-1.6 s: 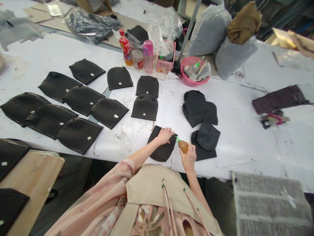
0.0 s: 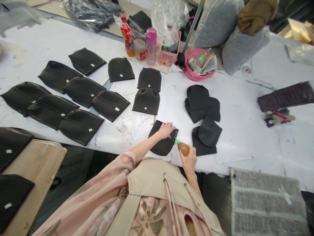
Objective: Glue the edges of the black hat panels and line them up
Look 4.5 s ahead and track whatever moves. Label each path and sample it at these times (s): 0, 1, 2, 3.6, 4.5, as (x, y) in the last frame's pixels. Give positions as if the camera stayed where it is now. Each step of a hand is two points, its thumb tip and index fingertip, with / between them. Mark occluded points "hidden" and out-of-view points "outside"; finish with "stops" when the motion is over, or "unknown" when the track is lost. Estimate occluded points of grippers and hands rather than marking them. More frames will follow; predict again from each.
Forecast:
glue bottle with green nozzle: (184, 149) (181, 158) (180, 165) (179, 166) (182, 159)
left hand: (170, 137)/(174, 129) (170, 137)/(174, 129) (163, 155)/(167, 150) stops
right hand: (182, 149)/(187, 145) (179, 158)/(185, 153) (177, 165)/(182, 161) (177, 168)/(183, 164) (180, 161)/(186, 158)

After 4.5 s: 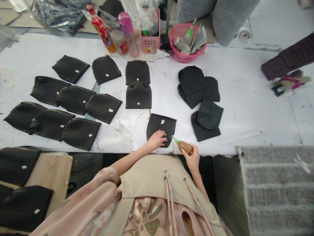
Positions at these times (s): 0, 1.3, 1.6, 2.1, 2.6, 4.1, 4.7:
glue bottle with green nozzle: (185, 147) (189, 152) (188, 152) (189, 153) hidden (178, 160) (176, 160)
left hand: (165, 145)/(166, 141) (174, 137)/(172, 134) (173, 137)/(172, 134) (173, 137)/(172, 134) (173, 137)/(172, 134) (165, 145)/(168, 141) (165, 144)/(168, 140)
right hand: (183, 149)/(189, 145) (186, 154)/(193, 150) stops

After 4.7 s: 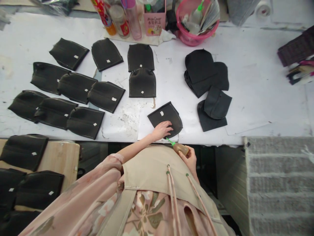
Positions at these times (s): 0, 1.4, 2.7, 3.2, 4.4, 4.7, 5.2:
glue bottle with green nozzle: (181, 149) (182, 148) (194, 144) (195, 145) (195, 141) (194, 142) (193, 143)
left hand: (170, 134)/(172, 130) (170, 133)/(172, 130) (172, 130)/(170, 131) (164, 133)/(168, 125) (176, 128)/(175, 120) stops
right hand: (180, 152)/(185, 147) (180, 150)/(185, 145) (196, 145)/(197, 145) (198, 145)/(196, 143) (195, 141)/(198, 142) (193, 142)/(198, 142) (191, 144)/(197, 142)

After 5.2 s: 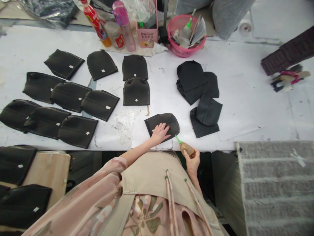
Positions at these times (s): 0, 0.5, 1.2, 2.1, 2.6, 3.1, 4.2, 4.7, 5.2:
glue bottle with green nozzle: (187, 149) (183, 151) (177, 152) (169, 154) (169, 155) (184, 145) hidden (182, 137) (180, 137)
black hat panel: (162, 128) (163, 128) (163, 128) (163, 128) (163, 127) (164, 127) (138, 128) (120, 137) (118, 137)
left hand: (170, 135)/(169, 127) (170, 135)/(169, 127) (169, 134)/(169, 127) (170, 134)/(169, 127) (170, 134)/(169, 127) (152, 124)/(150, 123) (124, 133)/(121, 134) (104, 144)/(101, 148) (100, 143)/(99, 146)
right hand: (185, 151)/(190, 149) (181, 153)/(187, 149) (175, 155)/(180, 150) (167, 158)/(171, 151) (167, 159)/(170, 151) (187, 147)/(183, 141) unknown

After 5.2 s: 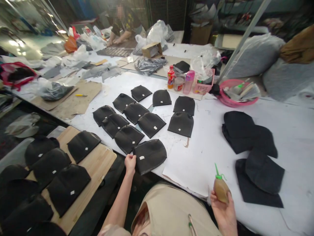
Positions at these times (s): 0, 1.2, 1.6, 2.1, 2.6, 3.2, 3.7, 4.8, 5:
glue bottle with green nozzle: (221, 189) (225, 187) (223, 184) (221, 182) (220, 181) (218, 180) (228, 188) (304, 234) (269, 204)
black hat panel: (150, 156) (150, 156) (150, 154) (148, 152) (144, 155) stops
black hat panel: (264, 171) (264, 171) (264, 171) (264, 171) (264, 171) (264, 171) (264, 171) (240, 153) (210, 163)
left hand: (135, 155)/(134, 158) (139, 162)/(137, 160) (138, 161)/(136, 157) (138, 160)/(136, 156) (135, 164)/(132, 162) (134, 164)/(131, 165) (145, 150)/(143, 151) (232, 160)/(228, 157) (202, 170)/(200, 167)
right hand: (226, 190)/(222, 187) (229, 188)/(225, 183) (226, 185)/(223, 180) (224, 183)/(220, 178) (221, 184)/(220, 178) (220, 182)/(218, 177) (233, 191)/(231, 188) outside/(300, 225) (280, 211)/(266, 201)

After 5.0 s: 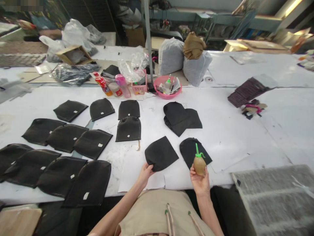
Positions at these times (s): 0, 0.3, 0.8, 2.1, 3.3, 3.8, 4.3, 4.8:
glue bottle with green nozzle: (199, 165) (184, 163) (186, 167) (193, 172) (195, 169) (187, 167) (181, 161) (179, 157)
black hat panel: (161, 154) (157, 168) (160, 160) (163, 151) (164, 157) (155, 160) stops
left hand: (155, 165)/(155, 162) (144, 165)/(144, 164) (150, 184)/(147, 185) (158, 132)/(158, 131) (164, 143)/(165, 144) (162, 147)/(161, 147) (165, 157)/(165, 148) (165, 157)/(164, 147)
right hand: (203, 166)/(198, 163) (188, 162)/(185, 160) (190, 168)/(186, 165) (198, 172)/(194, 169) (199, 169)/(194, 167) (190, 168)/(189, 166) (179, 163)/(185, 159) (177, 159)/(183, 154)

